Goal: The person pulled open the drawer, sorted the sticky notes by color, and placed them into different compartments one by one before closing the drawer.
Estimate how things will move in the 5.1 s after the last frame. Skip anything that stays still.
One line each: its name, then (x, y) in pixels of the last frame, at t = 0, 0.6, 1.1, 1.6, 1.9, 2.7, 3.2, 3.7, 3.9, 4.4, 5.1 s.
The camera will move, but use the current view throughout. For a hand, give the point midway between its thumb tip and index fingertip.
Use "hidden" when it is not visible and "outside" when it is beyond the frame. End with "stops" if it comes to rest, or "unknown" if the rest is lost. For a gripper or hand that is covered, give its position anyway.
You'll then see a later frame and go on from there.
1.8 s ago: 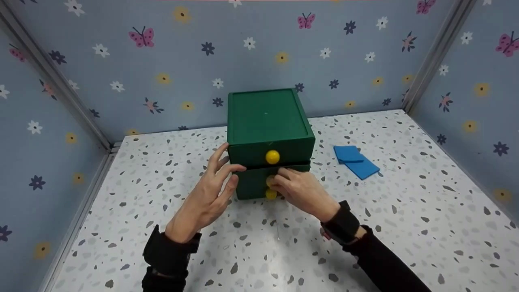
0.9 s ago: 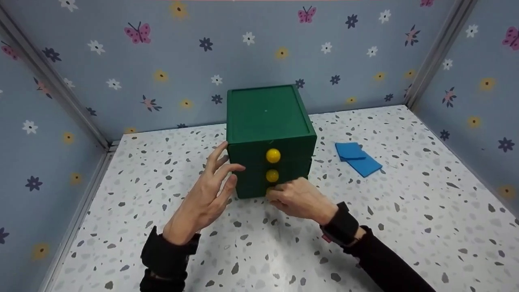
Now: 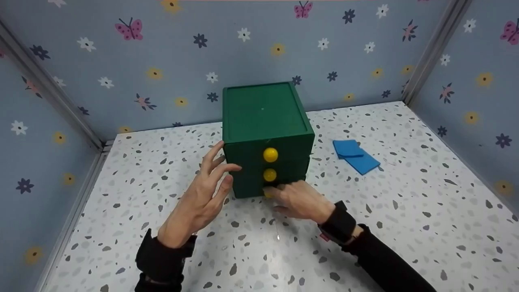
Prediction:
green bottom drawer with yellow knob: (268, 190) (268, 197) (269, 204) (271, 212) stops
blue sticky note pad: (362, 163) (362, 163) (362, 163) (362, 163) (362, 163) (361, 164) (359, 164) (370, 162) (371, 159) (361, 155) (343, 162)
right hand: (266, 201) (268, 203) (267, 213) (267, 227) (268, 229) (354, 153) (355, 160) (366, 156) (365, 154) (356, 151) (342, 162)

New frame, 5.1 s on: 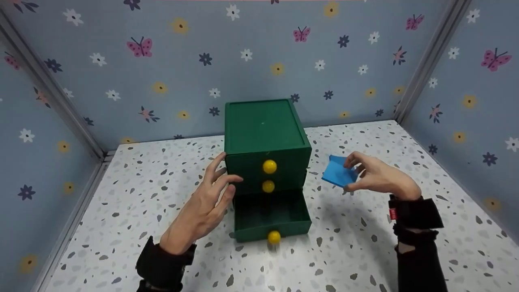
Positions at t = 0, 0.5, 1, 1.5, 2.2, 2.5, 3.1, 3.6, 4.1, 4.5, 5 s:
blue sticky note pad: (339, 174) (311, 199) (290, 209) (285, 209) (283, 214) stops
blue sticky note pad: (340, 161) (340, 161) (340, 161) (340, 161) (340, 161) (340, 161) (340, 161) (343, 164) (342, 164) (340, 166) (339, 175)
right hand: (338, 175) (310, 197) (290, 207) (286, 208) (281, 206) (294, 190) (334, 166) (328, 176) (324, 177) (327, 173) (328, 184)

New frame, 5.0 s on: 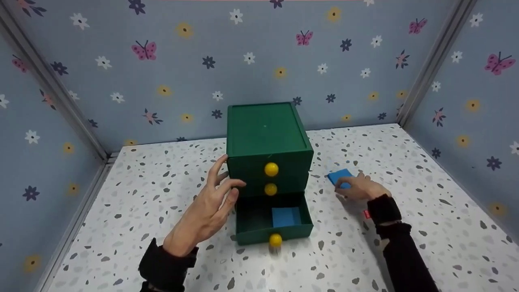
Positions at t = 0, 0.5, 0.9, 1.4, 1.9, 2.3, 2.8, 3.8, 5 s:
blue sticky note pad: (341, 178) (340, 187) (337, 192) (336, 201) (341, 196) (331, 203) (311, 217) (292, 224) (280, 223)
right hand: (330, 187) (333, 190) (330, 189) (328, 197) (333, 191) (324, 201) (304, 218) (283, 228) (270, 229)

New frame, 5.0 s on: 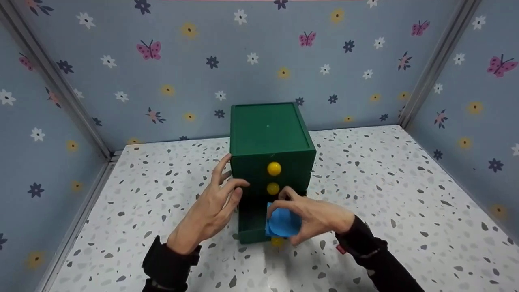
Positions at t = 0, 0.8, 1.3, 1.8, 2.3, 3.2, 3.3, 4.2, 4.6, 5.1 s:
green bottom drawer with yellow knob: (271, 228) (271, 228) (271, 228) (272, 228) (271, 224) (268, 204) stops
blue sticky note pad: (282, 221) (268, 212) (274, 217) (276, 215) (276, 215) hidden hidden hidden hidden hidden
right hand: (272, 227) (266, 217) (267, 226) (269, 240) (267, 238) (263, 210) stops

